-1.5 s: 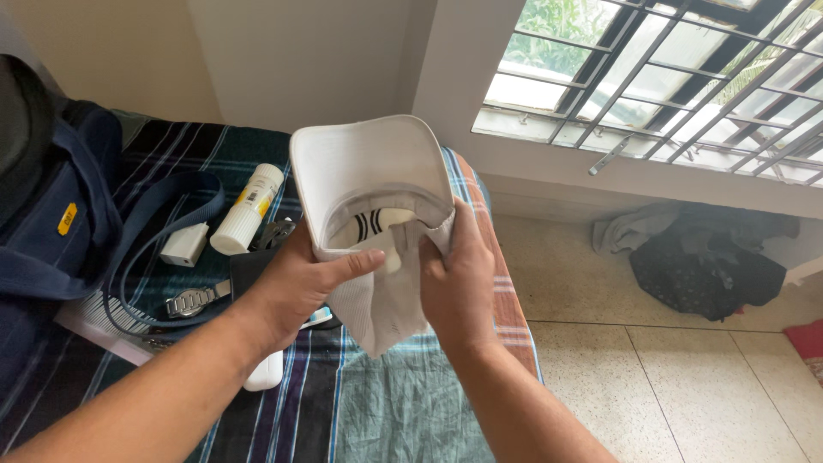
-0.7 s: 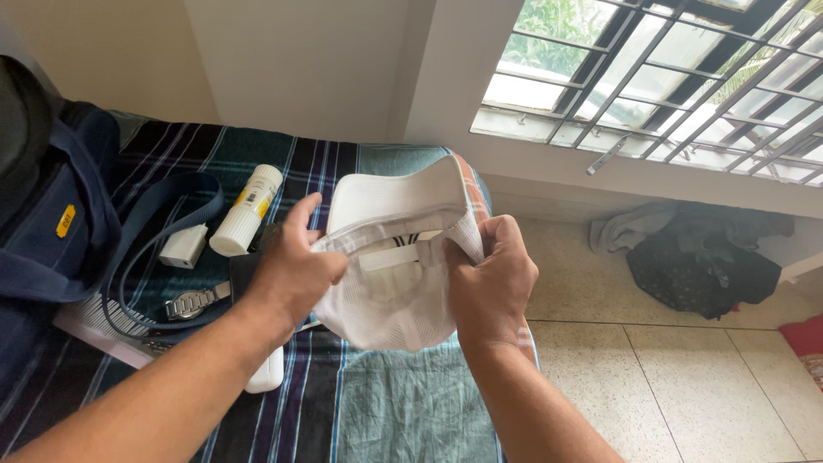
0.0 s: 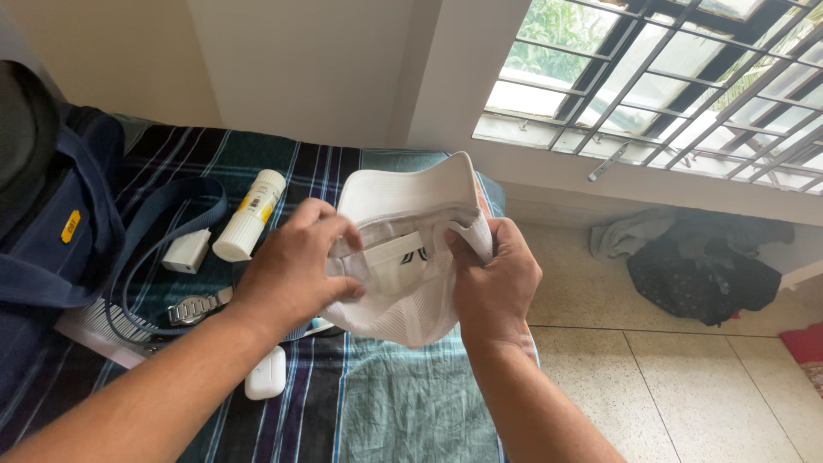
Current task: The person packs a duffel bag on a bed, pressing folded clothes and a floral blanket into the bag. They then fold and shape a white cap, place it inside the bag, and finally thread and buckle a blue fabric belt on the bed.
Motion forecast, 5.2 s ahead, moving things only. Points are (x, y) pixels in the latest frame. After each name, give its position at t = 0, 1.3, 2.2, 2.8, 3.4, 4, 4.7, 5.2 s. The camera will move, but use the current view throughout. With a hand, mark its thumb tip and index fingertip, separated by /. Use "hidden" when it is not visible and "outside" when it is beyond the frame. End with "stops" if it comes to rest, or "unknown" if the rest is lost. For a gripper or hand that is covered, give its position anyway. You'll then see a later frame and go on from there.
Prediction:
white baseball cap with black logo: (405, 251) (398, 277) (378, 289) (369, 286) (370, 286) (375, 266) (365, 253) (337, 258)
left hand: (360, 296)/(353, 246) (355, 323)/(346, 294) (336, 291)/(325, 276) (335, 281)/(308, 227) (333, 288)/(313, 282) (332, 261)/(302, 264) (353, 266)/(294, 230) (340, 270)/(285, 247)
right hand: (449, 230)/(467, 233) (443, 248)/(457, 257) (417, 264)/(428, 268) (411, 267)/(427, 266) (421, 265)/(435, 274) (412, 263)/(442, 264) (417, 248)/(427, 242) (368, 279)/(392, 250)

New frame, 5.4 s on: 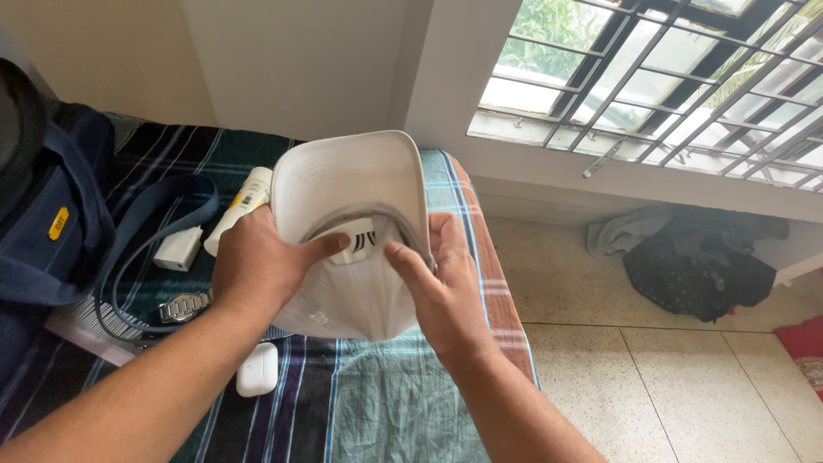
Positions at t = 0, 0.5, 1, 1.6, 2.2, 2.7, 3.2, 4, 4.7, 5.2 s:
white baseball cap with black logo: (351, 235) (343, 235) (377, 251) (360, 250) (373, 262) (380, 267) (377, 269) (380, 265) (365, 259) (375, 257)
left hand: (345, 245)/(301, 230) (328, 243)/(301, 228) (352, 274)/(324, 238) (338, 260)/(311, 260) (322, 282)/(306, 268) (329, 285)/(318, 269) (346, 291)/(339, 298) (325, 288)/(324, 209) (326, 256)/(316, 205) (313, 264)/(303, 206)
right hand: (394, 249)/(406, 230) (374, 273)/(401, 216) (430, 253)/(438, 239) (413, 264)/(423, 225) (421, 263)/(427, 234) (432, 270)/(436, 260) (433, 263)/(437, 259) (390, 304)/(413, 265) (411, 268)/(422, 248) (435, 248)/(441, 236)

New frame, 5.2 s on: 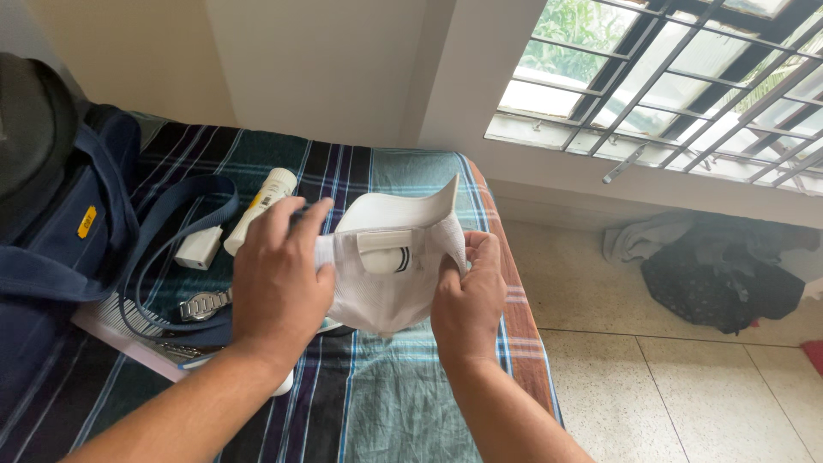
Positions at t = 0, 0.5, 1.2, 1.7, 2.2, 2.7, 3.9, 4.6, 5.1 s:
white baseball cap with black logo: (392, 260) (384, 257) (360, 249) (363, 257) (383, 242) (418, 212) (393, 243) (387, 273) (398, 273)
left hand: (330, 265)/(323, 207) (396, 285)/(367, 267) (353, 230)/(375, 240) (316, 217)/(344, 209) (335, 202)/(363, 204) (326, 189)/(362, 193) (309, 200)/(339, 176) (309, 183)/(331, 197) (303, 179)/(343, 199)
right hand: (453, 253)/(459, 242) (434, 266)/(431, 244) (368, 294)/(375, 252) (442, 236)/(446, 224) (451, 234)/(411, 233) (469, 228)/(446, 194) (499, 226)/(438, 221) (454, 237)/(417, 229) (476, 202)/(451, 187)

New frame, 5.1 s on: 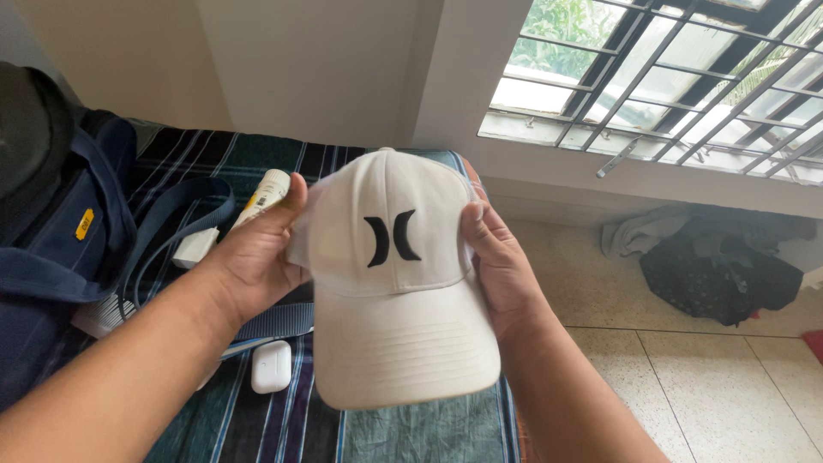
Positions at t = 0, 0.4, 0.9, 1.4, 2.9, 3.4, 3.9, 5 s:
white baseball cap with black logo: (396, 274) (400, 285) (393, 276) (381, 276) (387, 280) (378, 302) (348, 318) (337, 301)
left hand: (299, 183)/(339, 201) (315, 208)/(337, 213) (316, 193)/(356, 219) (334, 224)/(364, 236) (337, 195)/(362, 208) (313, 200)/(366, 221) (288, 229)/(317, 247) (257, 229)/(269, 218)
right hand: (471, 201)/(447, 187) (480, 217)/(447, 185) (473, 212)/(458, 169) (453, 233)/(431, 218) (460, 230)/(436, 209) (437, 238)/(407, 235) (408, 235)/(377, 250) (407, 233)/(390, 234)

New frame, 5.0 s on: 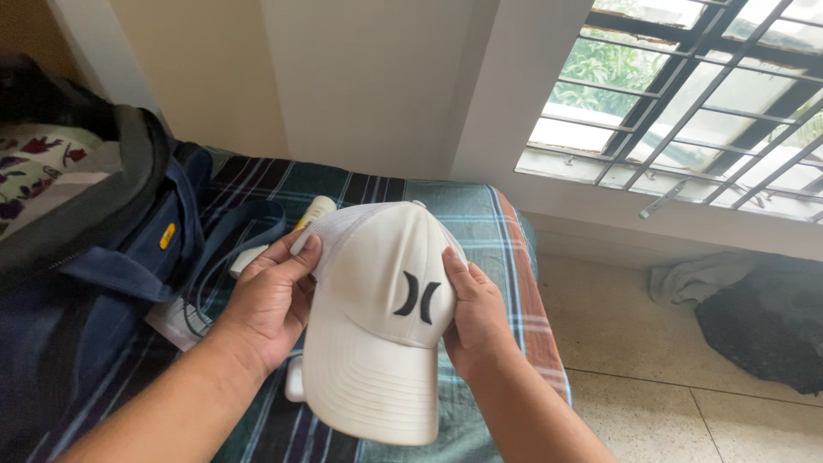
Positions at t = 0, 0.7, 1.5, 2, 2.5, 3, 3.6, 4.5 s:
white baseball cap with black logo: (381, 315) (391, 314) (329, 257) (259, 234) (193, 216) (217, 215) (230, 204) (233, 204)
left hand: (315, 241)/(325, 233) (348, 241)/(385, 255) (272, 175)/(303, 184) (214, 181)/(263, 209) (133, 191)/(153, 190) (149, 171)/(149, 198) (170, 163)/(172, 176) (173, 185)/(172, 197)
right hand: (452, 254)/(435, 254) (462, 260)/(429, 255) (404, 211)/(389, 202) (325, 177)/(339, 183) (225, 251)/(271, 197) (306, 239)/(285, 193) (274, 283)/(292, 188) (313, 228)/(316, 182)

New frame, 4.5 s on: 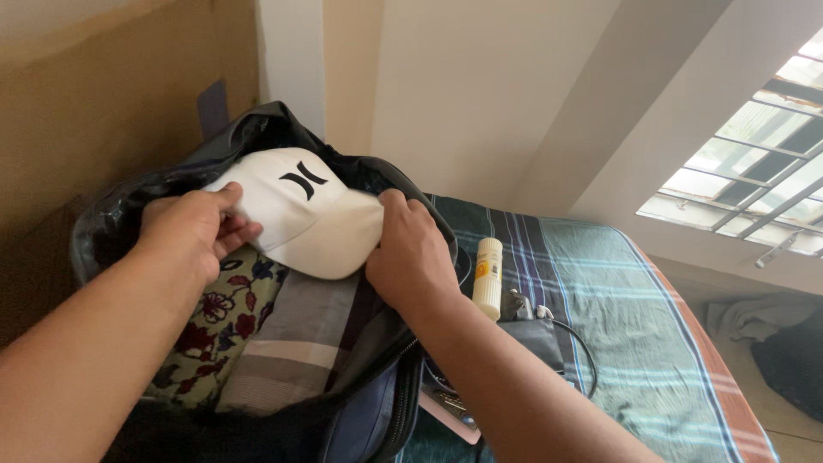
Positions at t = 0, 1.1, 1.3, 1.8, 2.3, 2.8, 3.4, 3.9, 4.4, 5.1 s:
white baseball cap with black logo: (296, 212) (295, 200) (294, 199) (297, 200) (300, 201) (299, 200) (299, 199) (299, 198) (300, 195) (304, 187)
left hand: (234, 189)/(232, 201) (247, 216)/(233, 207) (256, 203)/(239, 208) (287, 230)/(241, 219) (271, 234)/(248, 231) (267, 213)/(258, 233) (270, 216)/(229, 157) (300, 259)/(236, 169) (301, 260)/(281, 211) (308, 254)/(324, 236)
right hand: (378, 241)/(382, 195) (368, 272)/(380, 193) (376, 279)/(376, 198) (371, 259)/(384, 193) (368, 281)/(383, 209) (366, 282)/(384, 206) (369, 285)/(381, 199) (368, 285)/(375, 201) (363, 252)/(365, 224) (359, 268)/(354, 228)

